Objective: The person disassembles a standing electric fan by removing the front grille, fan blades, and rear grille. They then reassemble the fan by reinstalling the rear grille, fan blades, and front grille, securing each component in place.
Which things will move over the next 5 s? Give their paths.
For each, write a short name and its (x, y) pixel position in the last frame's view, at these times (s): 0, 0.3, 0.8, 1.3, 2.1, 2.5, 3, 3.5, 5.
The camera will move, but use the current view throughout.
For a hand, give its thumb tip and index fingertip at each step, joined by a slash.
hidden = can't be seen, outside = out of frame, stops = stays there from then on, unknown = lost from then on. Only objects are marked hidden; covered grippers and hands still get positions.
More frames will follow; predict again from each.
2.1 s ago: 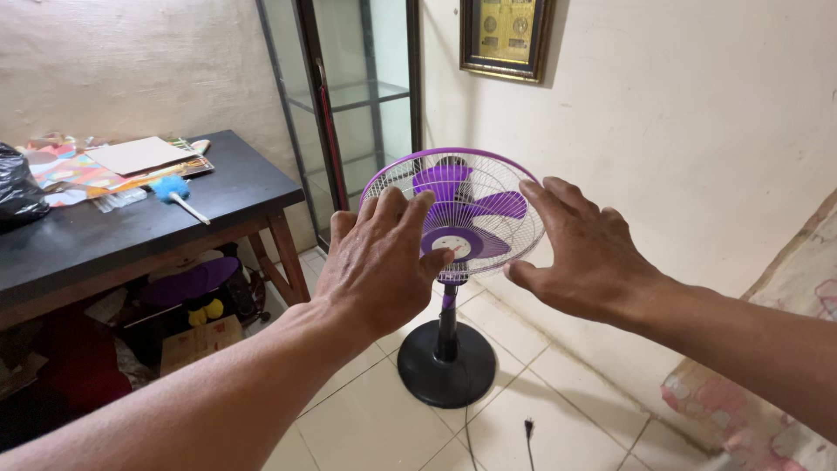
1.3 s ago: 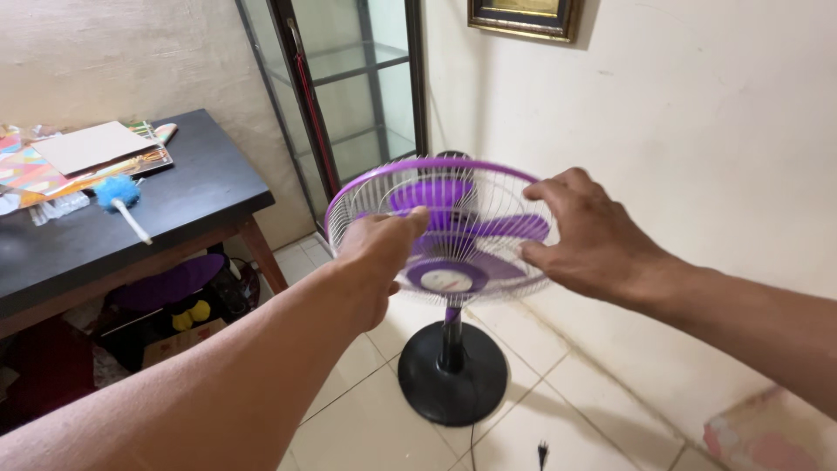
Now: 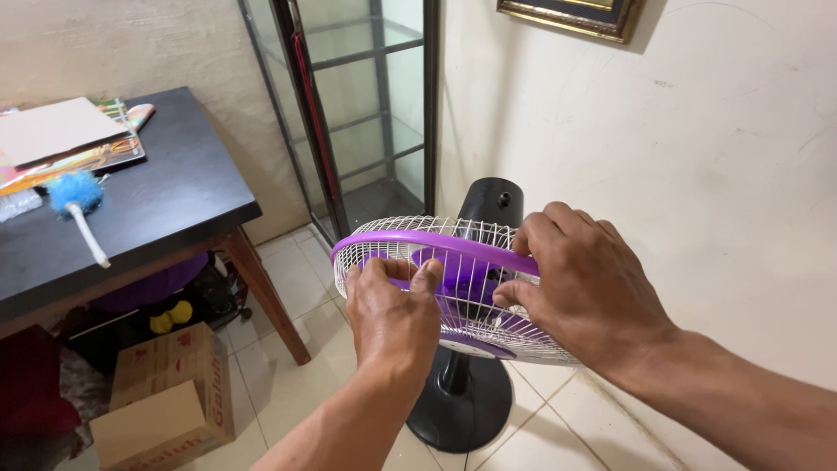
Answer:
white front fan grille with purple hub: (471, 311) (471, 305) (475, 312) (469, 312) (462, 311) (498, 296) (491, 299) (480, 306) (471, 338)
purple plastic rim ring: (468, 268) (469, 261) (481, 275) (472, 275) (481, 266) (509, 253) (507, 263) (505, 265) (459, 400)
left hand: (434, 259)/(409, 278) (434, 257)/(410, 280) (431, 262)/(410, 289) (434, 266)/(415, 296) (404, 278)/(358, 253) (436, 289)/(403, 246) (411, 312)/(393, 259) (431, 270)/(419, 219) (445, 357)/(452, 300)
right hand: (494, 302)/(525, 262) (501, 287)/(533, 220) (543, 333)/(592, 277) (518, 316)/(554, 246) (476, 311)/(500, 255) (545, 258)/(577, 250) (520, 273)/(557, 277) (506, 264)/(547, 284) (545, 304)/(544, 325)

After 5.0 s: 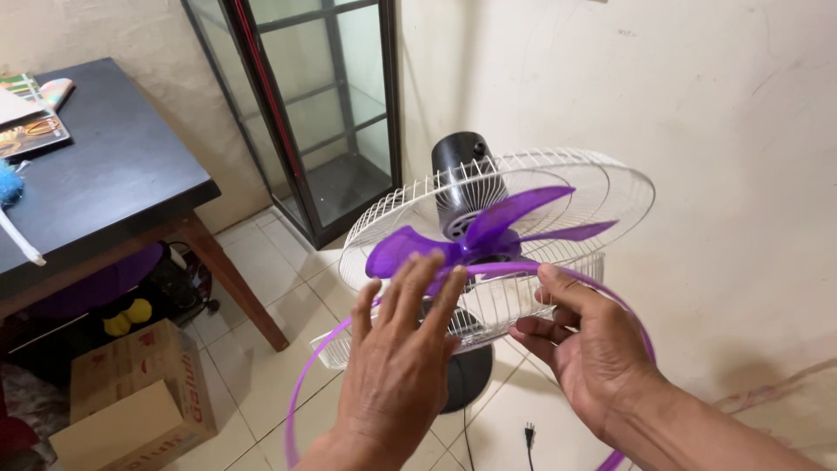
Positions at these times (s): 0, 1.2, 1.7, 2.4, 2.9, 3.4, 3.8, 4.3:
white front fan grille with purple hub: (477, 311) outside outside (355, 454) stops
purple plastic rim ring: (471, 379) outside (360, 441) (348, 458) (369, 459) stops
left hand: (452, 336)/(458, 271) outside outside outside outside outside (439, 296)/(408, 270) (503, 256)/(492, 209)
right hand: (549, 267)/(548, 290) (550, 441)/(521, 470) (417, 441)/(416, 446) outside outside outside (556, 294)/(539, 305) (504, 282)/(491, 284)

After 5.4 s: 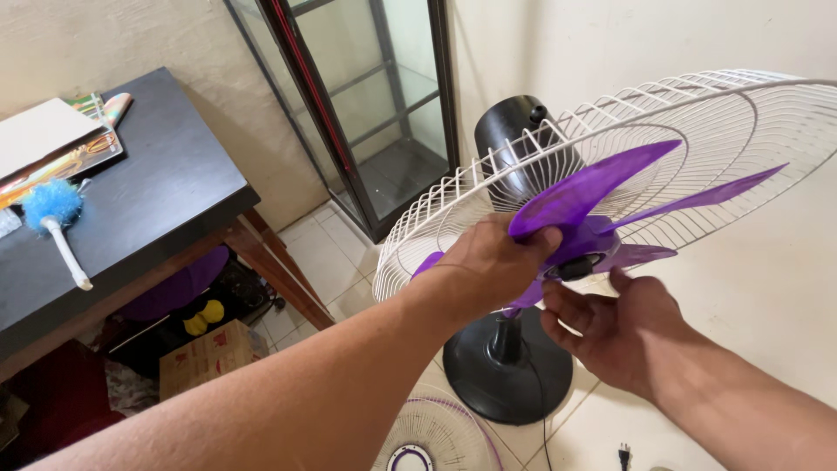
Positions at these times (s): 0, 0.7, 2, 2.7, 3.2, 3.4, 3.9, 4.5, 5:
purple five-blade fan propeller: (575, 243) (570, 247) (588, 246) (596, 254) (596, 335) (609, 365) outside (554, 454) (536, 467)
white rear wire fan grille: (562, 199) (562, 199) (562, 199) (583, 188) (570, 210) stops
black round blade cap: (573, 268) (565, 277) outside stops
left hand: (559, 235)/(549, 236) (564, 237)/(560, 233) (604, 268)/(579, 250) (511, 124)/(562, 121) (505, 198)/(538, 208) (628, 435)/(564, 337) outside outside outside
right hand: (606, 275)/(583, 278) (598, 279)/(575, 289) (622, 229)/(568, 239) (622, 245)/(596, 248) (633, 316)/(607, 322) (626, 351)/(608, 347) outside outside/(574, 463) outside/(558, 450)

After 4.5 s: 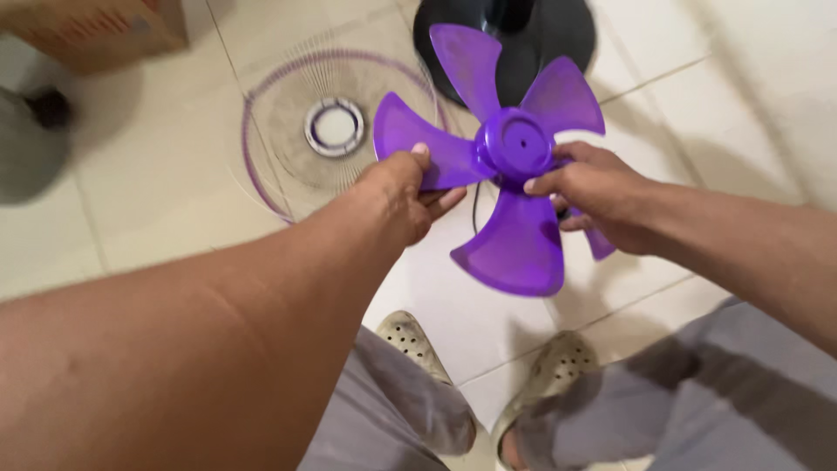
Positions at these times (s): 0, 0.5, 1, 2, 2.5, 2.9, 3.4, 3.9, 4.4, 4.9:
purple five-blade fan propeller: (515, 147) (479, 195) (499, 204) hidden hidden hidden hidden hidden hidden hidden
left hand: (425, 144)/(434, 153) (420, 191)/(421, 197) (413, 27)/(362, 25) unknown
right hand: (533, 186)/(540, 160) (498, 207)/(516, 183) outside unknown

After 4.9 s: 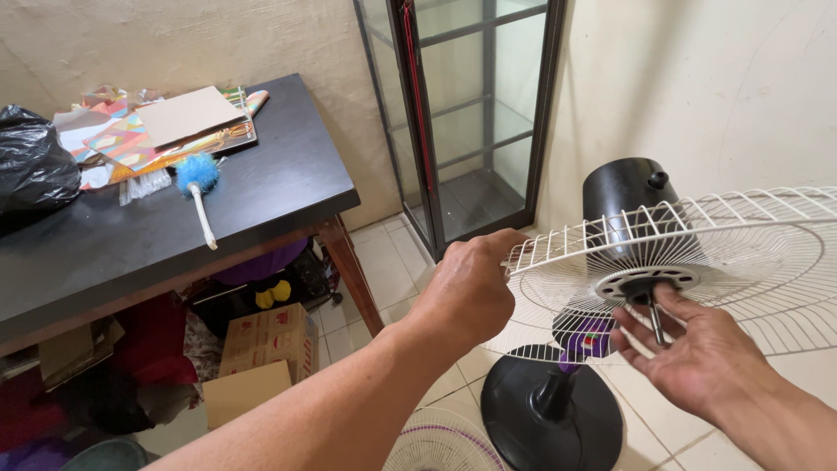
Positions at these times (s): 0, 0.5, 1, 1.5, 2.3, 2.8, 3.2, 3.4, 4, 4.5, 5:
white rear wire fan grille: (646, 283) (648, 286) (645, 281) (648, 288) (648, 290) (645, 283) (654, 291) (645, 291) (683, 349) (758, 193) (466, 200)
black ring lock nut: (646, 290) (648, 293) (645, 289) (645, 298) (647, 300) (647, 294) (651, 298) (645, 297) (683, 370) (810, 220) (558, 252)
left hand: (494, 290)/(530, 246) (491, 287)/(528, 247) (503, 275)/(530, 233) (507, 267)/(525, 241) (510, 264)/(523, 245) (523, 253)/(514, 253) (506, 298)/(470, 295) (491, 296)/(469, 301) (494, 322)/(498, 328) (555, 301)/(569, 315) (399, 333)/(428, 347)
right hand: (664, 280)/(643, 288) (690, 300)/(651, 316) (665, 288)/(637, 299) (672, 299)/(656, 307) (673, 297)/(653, 308) (661, 298)/(638, 292) (669, 294)/(653, 300) (672, 299)/(646, 310) (687, 371)/(709, 367) (784, 235)/(830, 196) (552, 255)/(548, 227)

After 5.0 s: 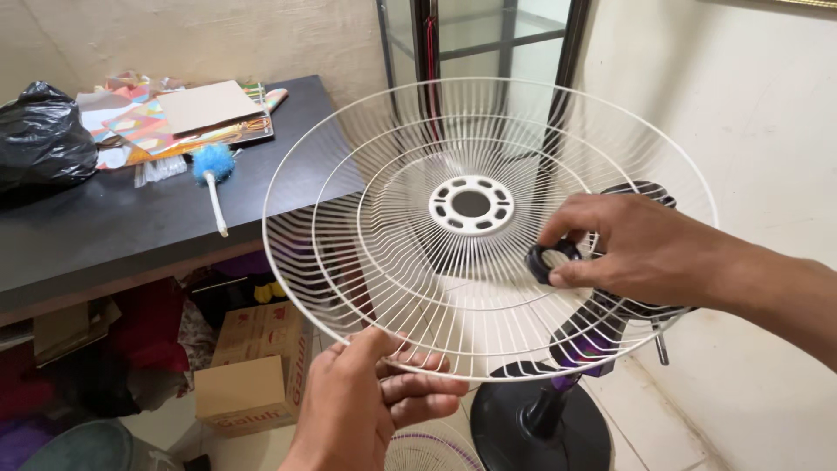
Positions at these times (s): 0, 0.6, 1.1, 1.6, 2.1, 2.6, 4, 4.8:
white rear wire fan grille: (471, 205) (427, 223) (443, 226) (469, 226) (397, 251) (379, 439) outside outside
black ring lock nut: (555, 262) (514, 271) (514, 271) (558, 291) (504, 312) outside outside outside
small black oscillation knob: hidden (660, 208) (672, 161) (594, 218) (511, 248) (492, 429) outside outside
left hand: (390, 329)/(418, 346) (367, 350)/(391, 369) (376, 343)/(396, 367) (383, 369)/(396, 382) (322, 445)/(337, 429) outside outside outside
right hand: (550, 267)/(550, 239) (658, 214)/(678, 212) (682, 148)/(689, 151) (593, 233)/(599, 225) (727, 150)/(726, 131) (767, 432)/(745, 407) outside outside

